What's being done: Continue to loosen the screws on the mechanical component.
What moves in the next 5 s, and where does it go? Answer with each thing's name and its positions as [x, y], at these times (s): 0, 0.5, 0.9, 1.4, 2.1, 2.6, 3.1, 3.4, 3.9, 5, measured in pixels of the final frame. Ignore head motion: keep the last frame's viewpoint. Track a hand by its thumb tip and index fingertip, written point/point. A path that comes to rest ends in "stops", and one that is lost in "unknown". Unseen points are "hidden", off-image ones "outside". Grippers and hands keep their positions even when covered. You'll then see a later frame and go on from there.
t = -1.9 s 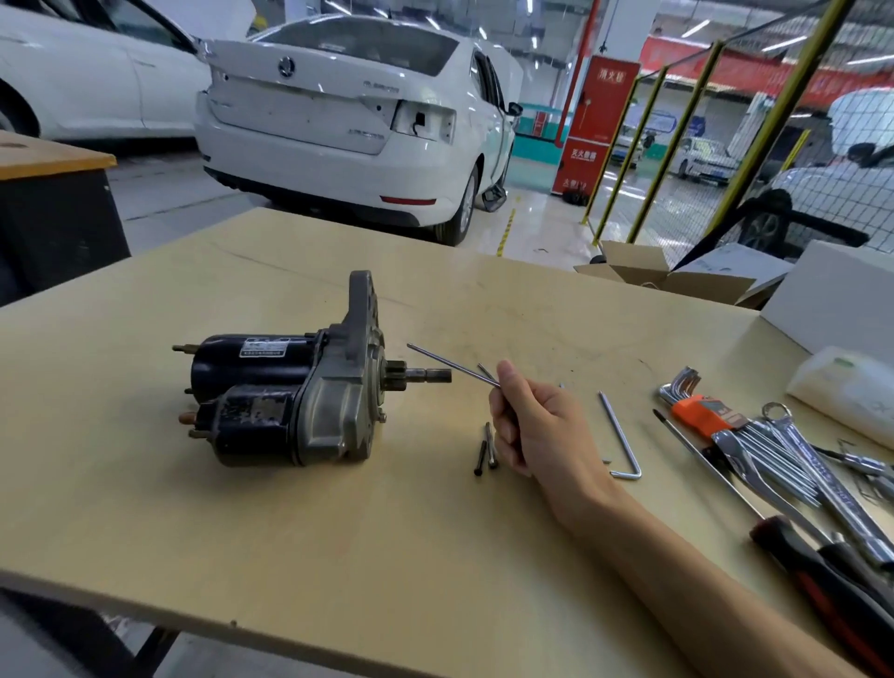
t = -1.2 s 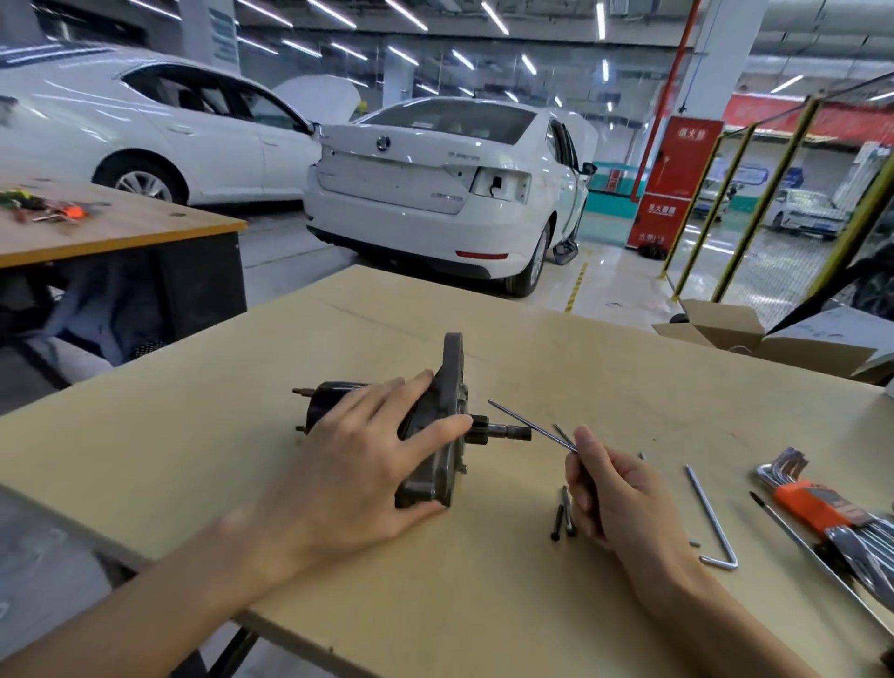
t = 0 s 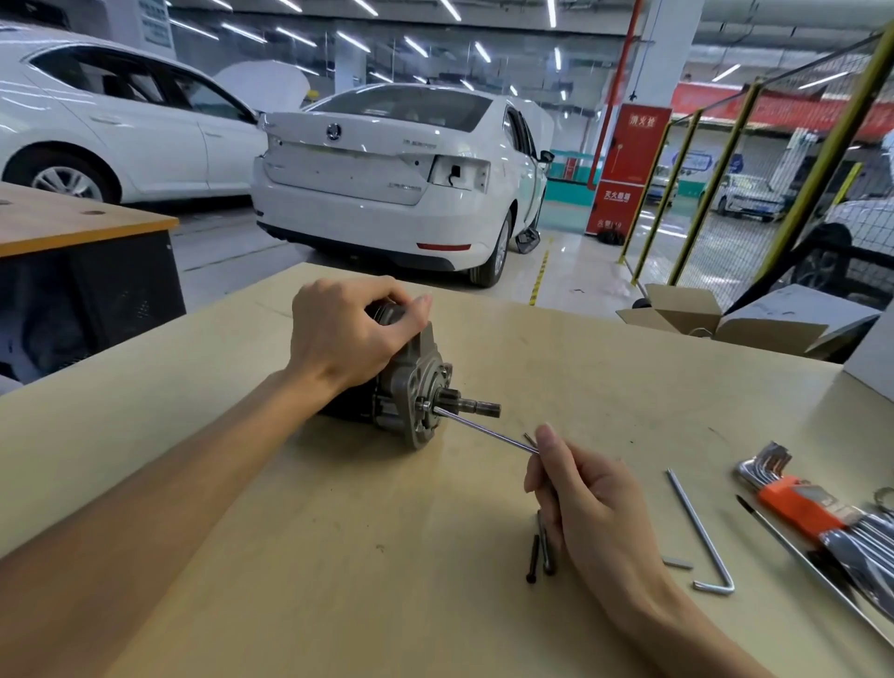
silver L-shaped hex key: [494, 433] [517, 435] [517, 444] [515, 445] [517, 434] [532, 430] [533, 447] [531, 444] [534, 443] [531, 433]
left hand: [427, 291]/[417, 314] [412, 306]/[423, 306] [438, 334]/[447, 329] [475, 385]/[476, 366] [500, 418]/[472, 411] [500, 414]/[467, 409] [501, 422]/[471, 416] [502, 424]/[467, 417] [507, 429]/[476, 421] [509, 423]/[468, 422]
right hand: [542, 428]/[533, 499] [569, 426]/[574, 501] [567, 429]/[580, 508] [567, 433]/[585, 514] [572, 425]/[543, 484] [581, 415]/[606, 492] [568, 435]/[558, 491] [602, 416]/[566, 496] [575, 466]/[541, 487] [594, 424]/[567, 486]

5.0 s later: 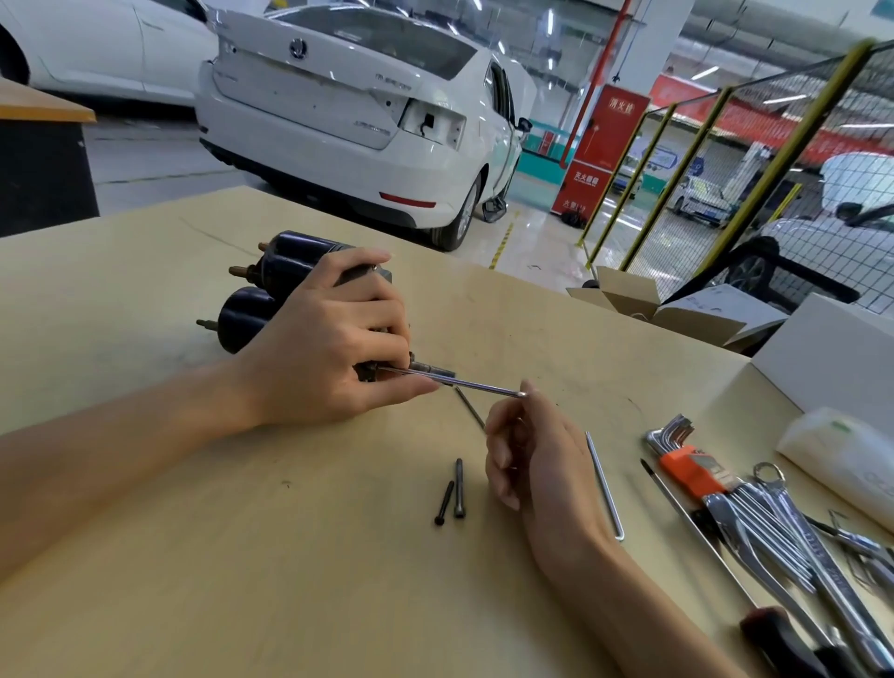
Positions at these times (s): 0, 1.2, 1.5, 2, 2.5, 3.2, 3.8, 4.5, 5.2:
right hand: [521, 379]/[486, 435] [490, 425]/[462, 456] [498, 423]/[455, 435] [516, 384]/[474, 432] [497, 426]/[460, 436] [503, 405]/[468, 446] [503, 392]/[466, 420] [493, 421]/[456, 437] [522, 376]/[474, 425]

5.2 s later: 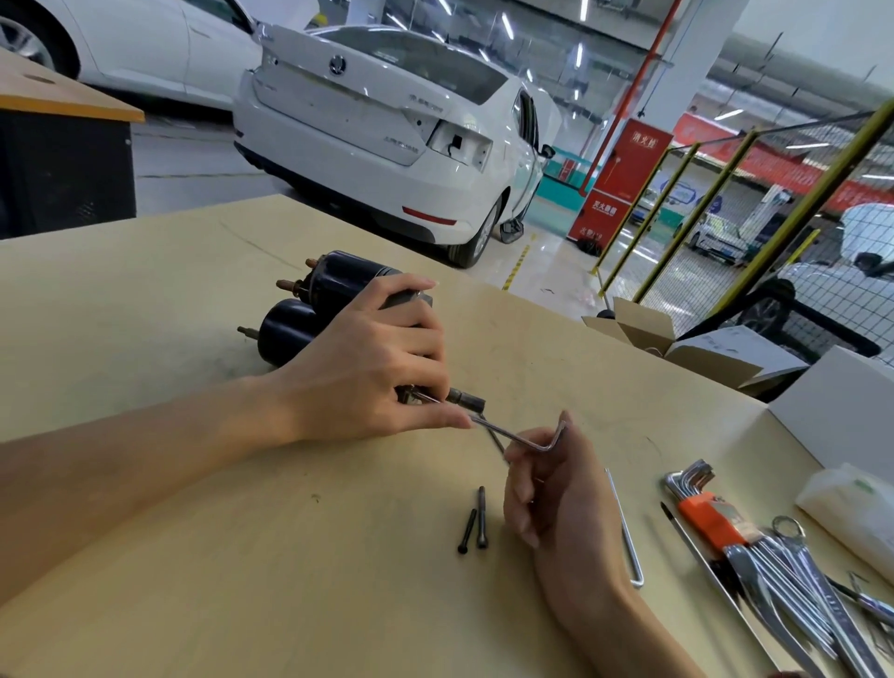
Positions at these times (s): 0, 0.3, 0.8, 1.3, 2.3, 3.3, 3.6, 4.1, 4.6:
right hand: [554, 413]/[505, 460] [549, 413]/[507, 469] [528, 460]/[495, 459] [538, 426]/[493, 458] [515, 452]/[481, 447] [515, 460]/[478, 456] [537, 430]/[498, 446] [519, 457]/[493, 466] [538, 416]/[495, 457]

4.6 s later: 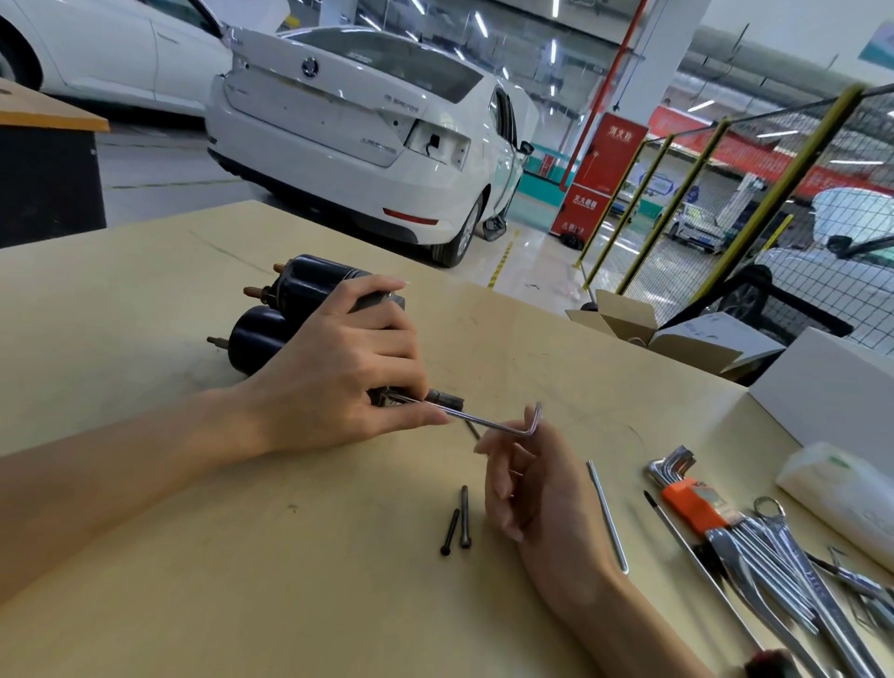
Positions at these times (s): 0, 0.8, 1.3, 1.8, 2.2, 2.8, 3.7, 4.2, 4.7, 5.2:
right hand: [516, 411]/[474, 455] [488, 467]/[472, 461] [501, 432]/[478, 431] [519, 417]/[472, 467] [477, 454]/[466, 457] [490, 439]/[472, 428] [541, 406]/[469, 481] [541, 405]/[480, 504] [518, 423]/[473, 488] [502, 470]/[462, 480]

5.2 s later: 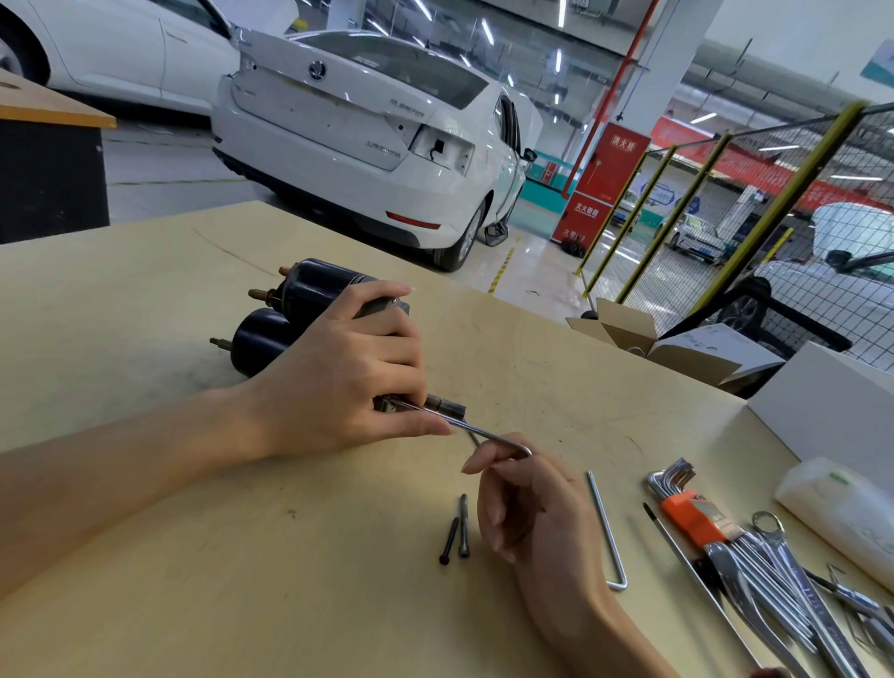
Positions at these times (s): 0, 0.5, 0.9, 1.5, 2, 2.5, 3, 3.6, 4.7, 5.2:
right hand: [504, 479]/[463, 489] [498, 466]/[461, 473] [503, 456]/[475, 441] [507, 460]/[476, 442] [520, 423]/[464, 461] [533, 425]/[462, 476] [537, 420]/[461, 480] [538, 420]/[460, 487] [492, 461]/[458, 486] [491, 458]/[455, 467]

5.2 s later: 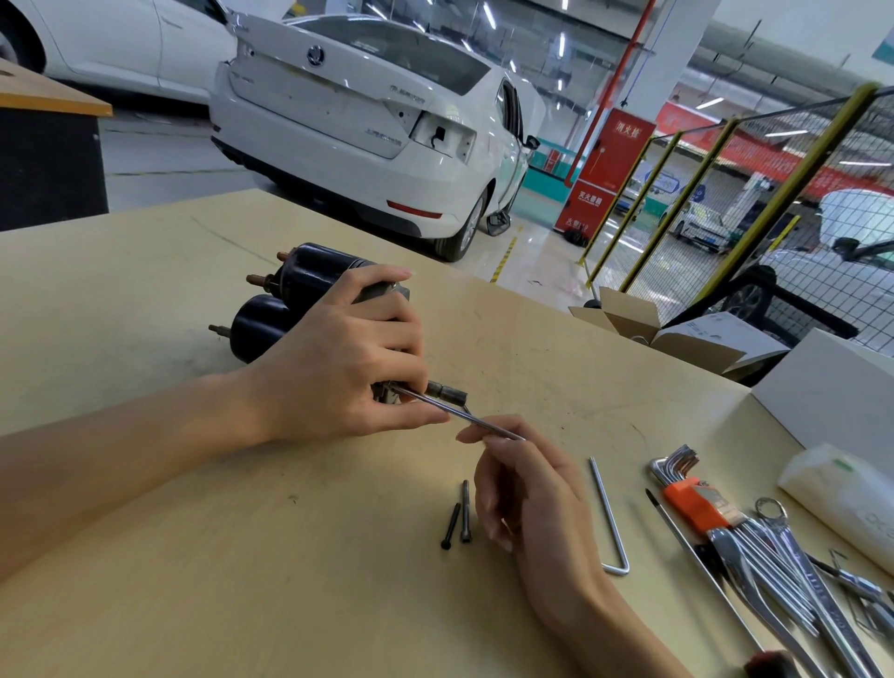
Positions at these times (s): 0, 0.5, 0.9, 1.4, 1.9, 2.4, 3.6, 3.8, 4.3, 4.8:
left hand: [453, 396]/[413, 386] [454, 395]/[413, 386] [450, 396]/[431, 388] [450, 394]/[421, 385] [449, 399]/[420, 394] stops
right hand: [492, 443]/[455, 452] [496, 443]/[457, 441] [501, 441]/[458, 435] [523, 408]/[467, 441] [545, 393]/[458, 476] [532, 404]/[464, 482] [492, 447]/[451, 449] stops

